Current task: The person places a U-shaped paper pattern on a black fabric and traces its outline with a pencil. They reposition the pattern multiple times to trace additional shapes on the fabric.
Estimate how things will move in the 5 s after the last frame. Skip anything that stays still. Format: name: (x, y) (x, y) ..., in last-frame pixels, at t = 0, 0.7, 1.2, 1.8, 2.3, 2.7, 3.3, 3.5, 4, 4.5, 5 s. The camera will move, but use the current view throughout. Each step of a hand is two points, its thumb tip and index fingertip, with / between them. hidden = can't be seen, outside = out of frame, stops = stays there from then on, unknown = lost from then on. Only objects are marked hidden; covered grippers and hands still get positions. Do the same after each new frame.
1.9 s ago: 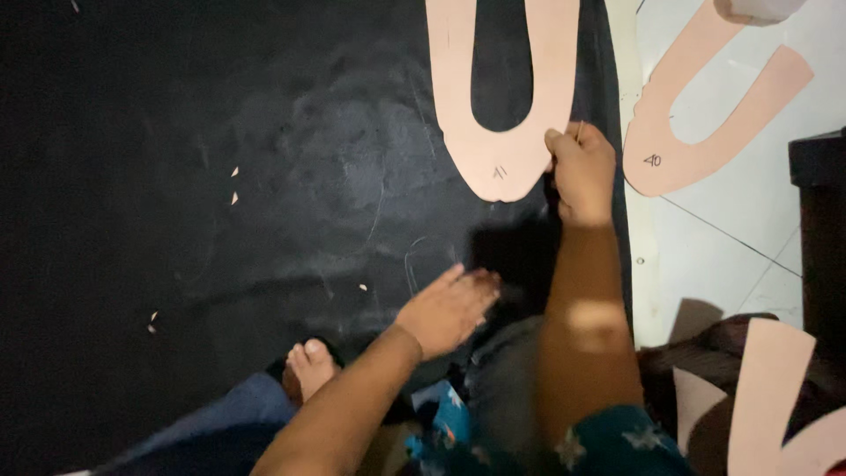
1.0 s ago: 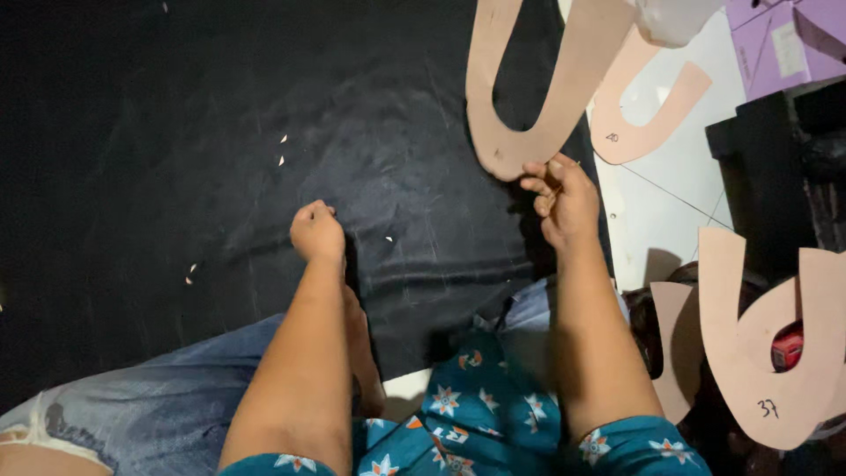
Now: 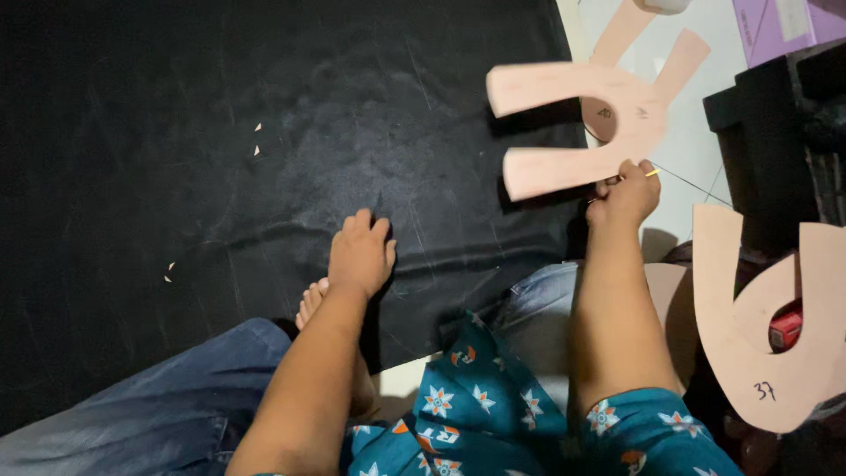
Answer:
U-shaped pink paper pattern marked 41: (633, 115) (531, 102) (438, 164) (426, 168) stops
thin gold pencil: (650, 173) hidden hidden (484, 171) (486, 161) stops
left hand: (393, 244)/(384, 232) (447, 348)/(473, 311) (462, 340)/(469, 314) (388, 243)/(370, 205) (383, 235)/(381, 204) (363, 227)/(366, 200) (389, 238)/(383, 202) (390, 240)/(385, 203) (392, 243)/(384, 202) (401, 250)/(385, 203) (398, 247)/(383, 198)
right hand: (625, 156)/(640, 147) (568, 139)/(573, 124) (482, 179)/(483, 158) (470, 176)/(471, 158) (471, 172)/(471, 161) stops

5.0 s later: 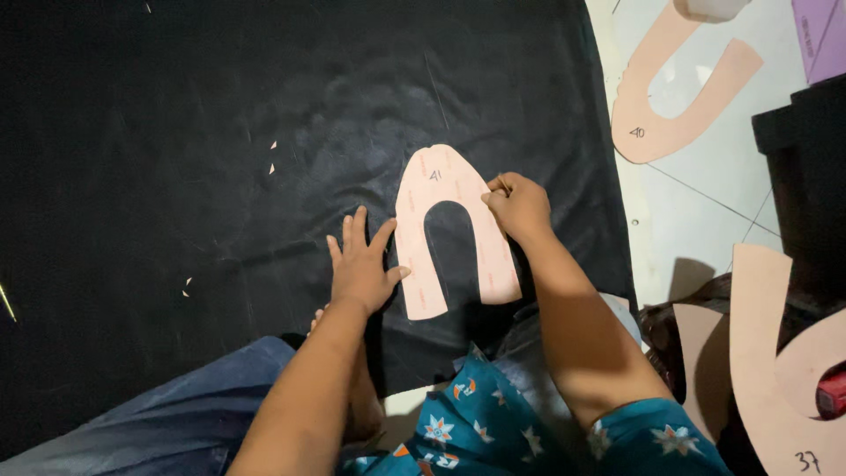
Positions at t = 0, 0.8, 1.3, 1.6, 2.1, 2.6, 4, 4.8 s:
thin gold pencil: (502, 185) (502, 183) (521, 179) (562, 159) (447, 156) (407, 158) (432, 142) (448, 140)
left hand: (406, 273)/(393, 222) (407, 274)/(404, 218) (408, 274)/(403, 219) (407, 271)/(407, 216) (394, 269)/(414, 203) (393, 258)/(416, 199) (388, 253)/(415, 197) (393, 250)/(416, 197)
right hand: (486, 195)/(491, 188) (485, 195)/(491, 194) (507, 179)/(510, 178) (550, 162)/(536, 172) (462, 150)/(455, 149) (412, 150)/(412, 154) (434, 140)/(432, 138) (451, 142)/(450, 137)

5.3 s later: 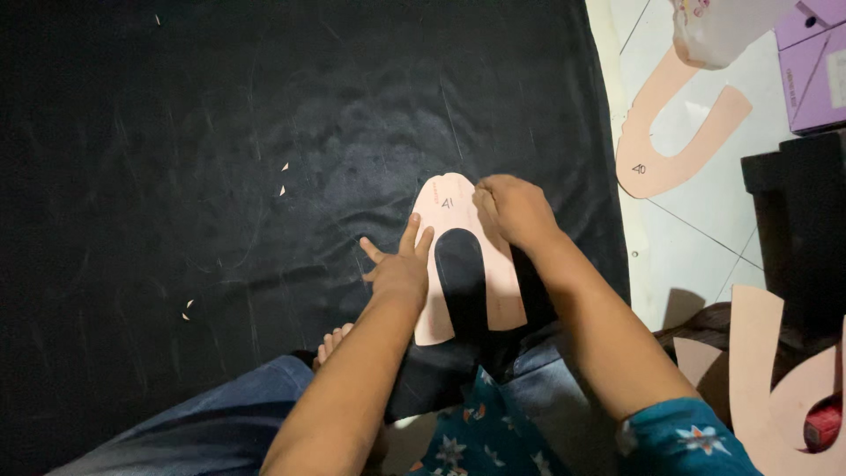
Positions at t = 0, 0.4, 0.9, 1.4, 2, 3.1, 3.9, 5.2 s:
U-shaped pink paper pattern marked 41: (451, 214) (451, 214) (451, 214) (387, 204) (547, 187) (510, 203) stops
thin gold pencil: (478, 189) (501, 211) (528, 226) hidden hidden hidden hidden hidden
left hand: (402, 283)/(428, 227) (402, 282)/(429, 226) (409, 280)/(431, 228) (359, 201)/(351, 196) (520, 211)/(541, 198) (477, 194)/(461, 158) (460, 187)/(455, 160) (472, 192)/(449, 160)
right hand: (477, 192)/(479, 189) (498, 212)/(497, 210) (523, 224)/(522, 228) (475, 235)/(469, 236) (596, 183)/(578, 179) (550, 193)/(561, 182) (556, 185)/(566, 178) (553, 181)/(563, 174)

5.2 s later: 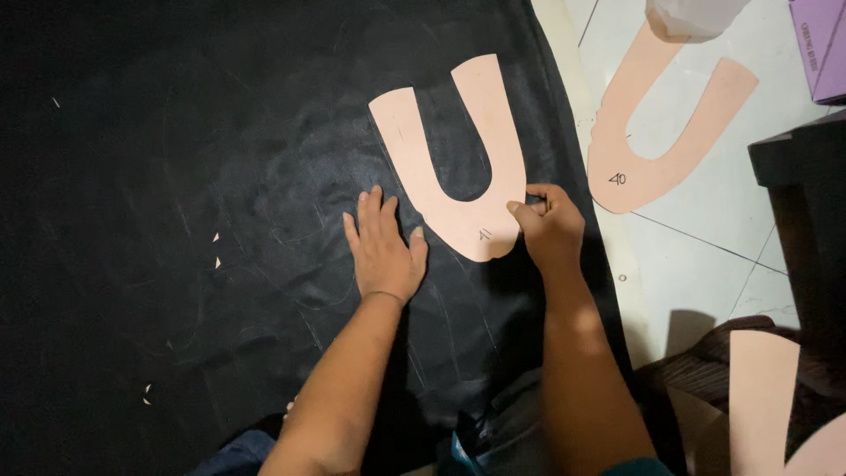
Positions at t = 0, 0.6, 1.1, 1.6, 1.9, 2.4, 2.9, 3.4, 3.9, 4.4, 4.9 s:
left hand: (420, 231)/(390, 197) (386, 191)/(379, 166) (414, 186)/(390, 137) (415, 184)/(392, 136) (414, 184)/(391, 137) (412, 183)/(392, 136) (405, 178)/(393, 137) (384, 167)/(375, 131) (417, 179)/(399, 136) stops

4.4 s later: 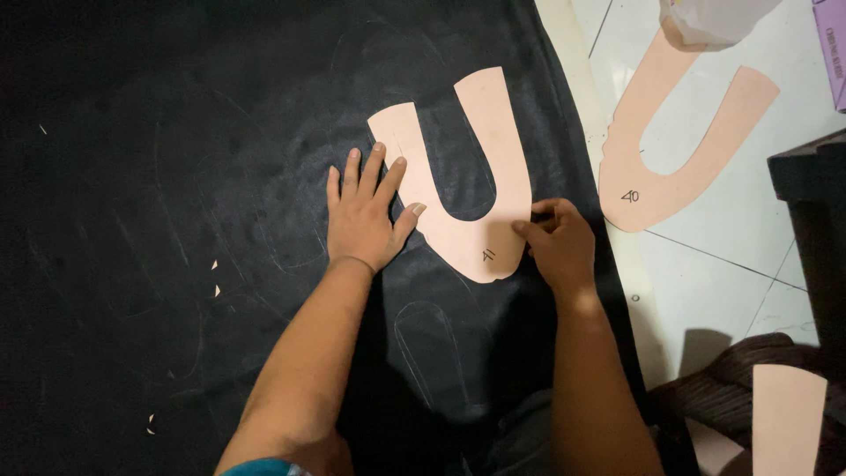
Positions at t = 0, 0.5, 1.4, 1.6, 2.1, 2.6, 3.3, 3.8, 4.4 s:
thin gold pencil: hidden hidden hidden hidden (510, 176) (372, 105) (373, 103) (395, 91) (367, 109)
left hand: (422, 207)/(402, 160) (421, 205)/(403, 161) (421, 207)/(402, 162) (423, 209)/(403, 162) (426, 223)/(410, 137) (407, 214)/(408, 132) stops
right hand: (516, 222)/(532, 212) (516, 223)/(533, 212) (516, 223)/(534, 214) (516, 225)/(536, 216) (509, 167)/(518, 165) (380, 90)/(380, 97) (377, 98)/(377, 97) (391, 88)/(393, 88) (376, 103)/(374, 101)

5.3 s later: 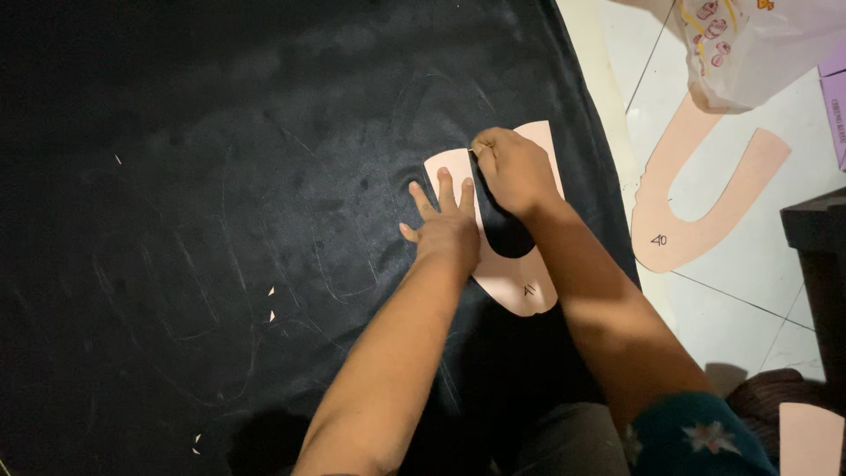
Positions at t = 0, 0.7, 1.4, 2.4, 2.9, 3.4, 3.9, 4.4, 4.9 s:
thin gold pencil: (476, 151) (486, 213) (497, 241) (541, 248) (546, 242) (549, 205) (536, 170) (519, 152) (518, 146)
left hand: (461, 249)/(466, 179) (464, 251)/(468, 177) (492, 275)/(469, 181) (496, 276)/(469, 185) (497, 276)/(469, 183) (498, 275)/(469, 183) (495, 274)/(466, 182) stops
right hand: (482, 146)/(477, 145) (494, 209)/(492, 208) (507, 242)/(502, 242) (545, 243)/(543, 250) (551, 239)/(552, 242) (551, 204)/(549, 205) (539, 172)/(534, 172) (528, 149)/(524, 149) (528, 138)/(522, 140)

